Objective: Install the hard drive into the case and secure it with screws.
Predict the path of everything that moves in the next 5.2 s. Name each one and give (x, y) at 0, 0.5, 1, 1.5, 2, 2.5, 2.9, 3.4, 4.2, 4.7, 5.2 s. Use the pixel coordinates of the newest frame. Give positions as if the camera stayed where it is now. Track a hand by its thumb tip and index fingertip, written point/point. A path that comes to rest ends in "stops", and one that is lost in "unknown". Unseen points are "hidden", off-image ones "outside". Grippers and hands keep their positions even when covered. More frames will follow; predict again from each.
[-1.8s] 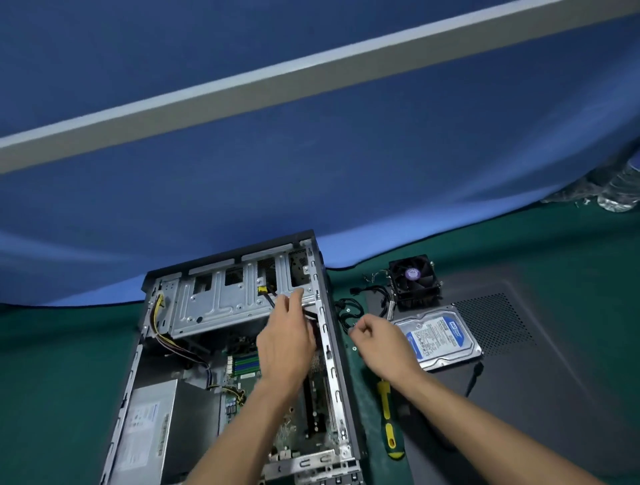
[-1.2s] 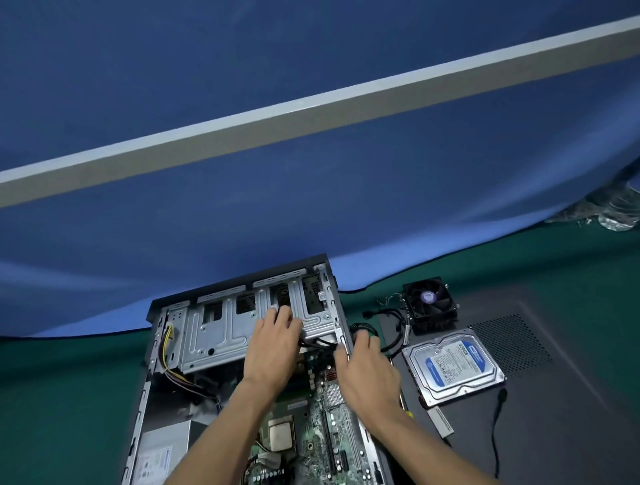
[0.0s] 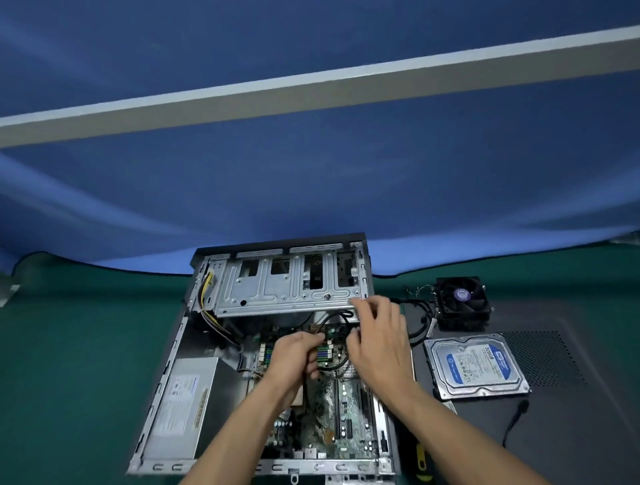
long black cable: (325, 322) (320, 350) (317, 360) (351, 375) (358, 375) (360, 370) (371, 368) (378, 375) (388, 381) stops
left hand: (324, 337)/(317, 344) (319, 331)/(323, 339) (340, 413)/(343, 412) (330, 424)/(334, 425) (332, 430)/(338, 425) (356, 426)/(356, 424) (369, 422)/(371, 427) (369, 427)/(361, 437) (369, 428)/(369, 429) (374, 435)/(374, 439) (370, 431)/(363, 436)
right hand: (352, 327)/(352, 303) (320, 395)/(330, 389) (322, 386)/(327, 384) (376, 345)/(371, 339) (391, 334)/(385, 350) (392, 331)/(384, 354) stops

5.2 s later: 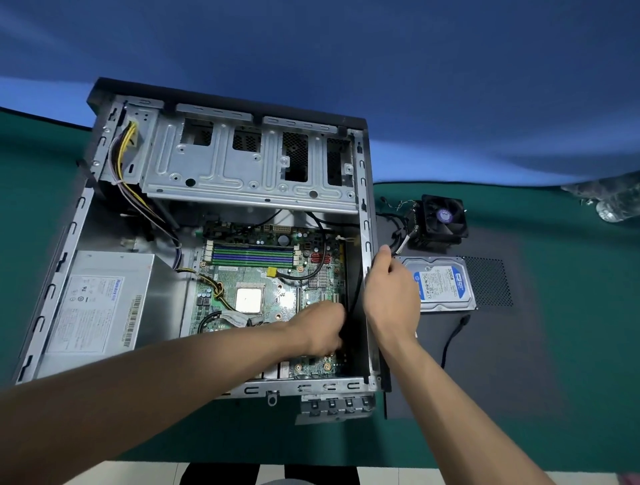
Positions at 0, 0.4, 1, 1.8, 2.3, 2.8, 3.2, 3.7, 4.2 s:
left hand: (333, 339)/(326, 344) (336, 338)/(331, 346) (337, 341)/(332, 346) (338, 333)/(325, 333) (336, 335)/(324, 336) (338, 338)/(323, 336) (334, 335)/(324, 336) (331, 329)/(329, 334) (335, 329)/(324, 331)

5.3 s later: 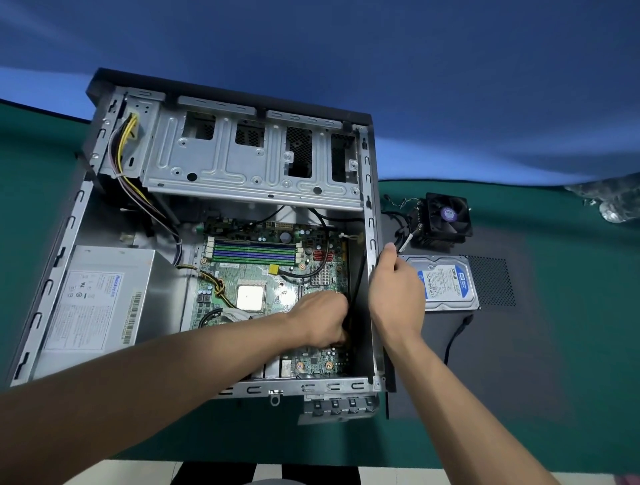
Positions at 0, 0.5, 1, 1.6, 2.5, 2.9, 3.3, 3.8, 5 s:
black cable with yellow connector: (319, 269) (319, 269) (319, 269) (319, 269) (319, 269) (319, 269) (317, 270) (316, 272) (329, 260)
left hand: (341, 331)/(328, 329) (341, 330)/(328, 330) (337, 330)/(330, 333) (341, 331)/(327, 330) (330, 325)/(332, 331) (344, 339)/(333, 327) (296, 268)/(305, 265) (265, 268)/(277, 262) (341, 261)/(341, 278)

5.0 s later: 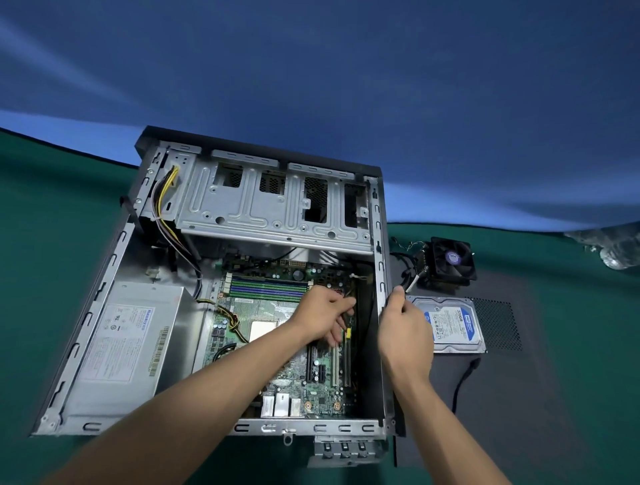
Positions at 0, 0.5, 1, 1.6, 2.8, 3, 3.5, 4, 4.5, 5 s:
black cable with yellow connector: (340, 300) (346, 288) stops
left hand: (351, 300)/(350, 317) (344, 273)/(347, 293) (343, 300)/(353, 299) (346, 295)/(349, 295) (349, 287)/(347, 283) (348, 287)/(348, 287) (350, 290)/(348, 297) (349, 293)/(345, 301) (343, 296)/(344, 297) (348, 296)/(343, 305)

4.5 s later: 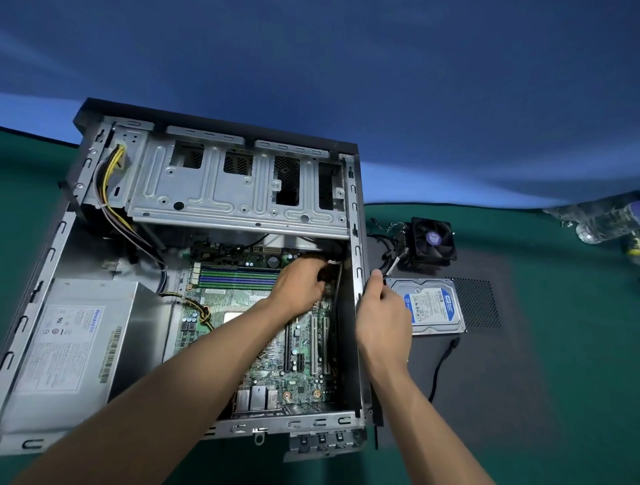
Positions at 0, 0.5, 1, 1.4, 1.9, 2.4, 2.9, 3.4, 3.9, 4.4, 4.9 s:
black cable with yellow connector: (327, 272) (329, 271) (329, 272) (329, 270) (329, 271) (326, 274) (327, 271) (310, 244) stops
thin black cable with green connector: (252, 244) (252, 244) (252, 244) (252, 244) (252, 244) (252, 244) (252, 244) (259, 245) (254, 243) (274, 268) (251, 278)
left hand: (322, 281)/(323, 282) (326, 282)/(322, 291) (332, 279)/(329, 281) (332, 276)/(323, 286) (328, 277)/(322, 288) (329, 281)/(324, 291) (328, 280)/(323, 288) (257, 262)/(262, 256) (252, 262)/(241, 261) (279, 265)/(278, 268) (229, 279)/(255, 272)
right hand: (380, 269)/(359, 302) (380, 270)/(359, 302) (381, 270)/(358, 299) (380, 270)/(358, 301) (379, 270)/(357, 302) (380, 271)/(358, 300) (380, 270)/(361, 299) (378, 260)/(368, 277) (356, 245)/(366, 257) (352, 245)/(366, 259) (260, 273)/(264, 292)

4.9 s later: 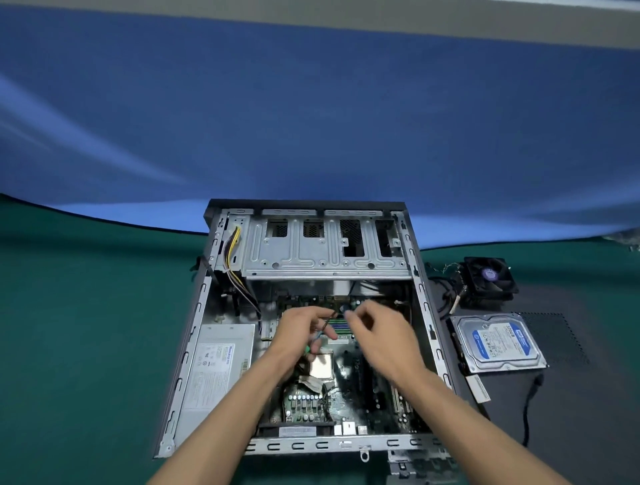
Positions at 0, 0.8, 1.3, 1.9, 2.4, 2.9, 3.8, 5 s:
thin black cable with green connector: (335, 317) (320, 323) (329, 319) (332, 316) (322, 308) (309, 301) (293, 300) (294, 299)
left hand: (315, 320)/(335, 314) (295, 321)/(315, 314) (323, 337)/(329, 320) (307, 311)/(313, 322) (284, 314)/(291, 318) (269, 315)/(276, 313) stops
right hand: (343, 311)/(348, 327) (312, 326)/(307, 330) (319, 326)/(315, 329) (311, 323)/(311, 313) (312, 309)/(310, 306) (306, 305)/(307, 312) (290, 303)/(295, 314) (288, 302)/(291, 314)

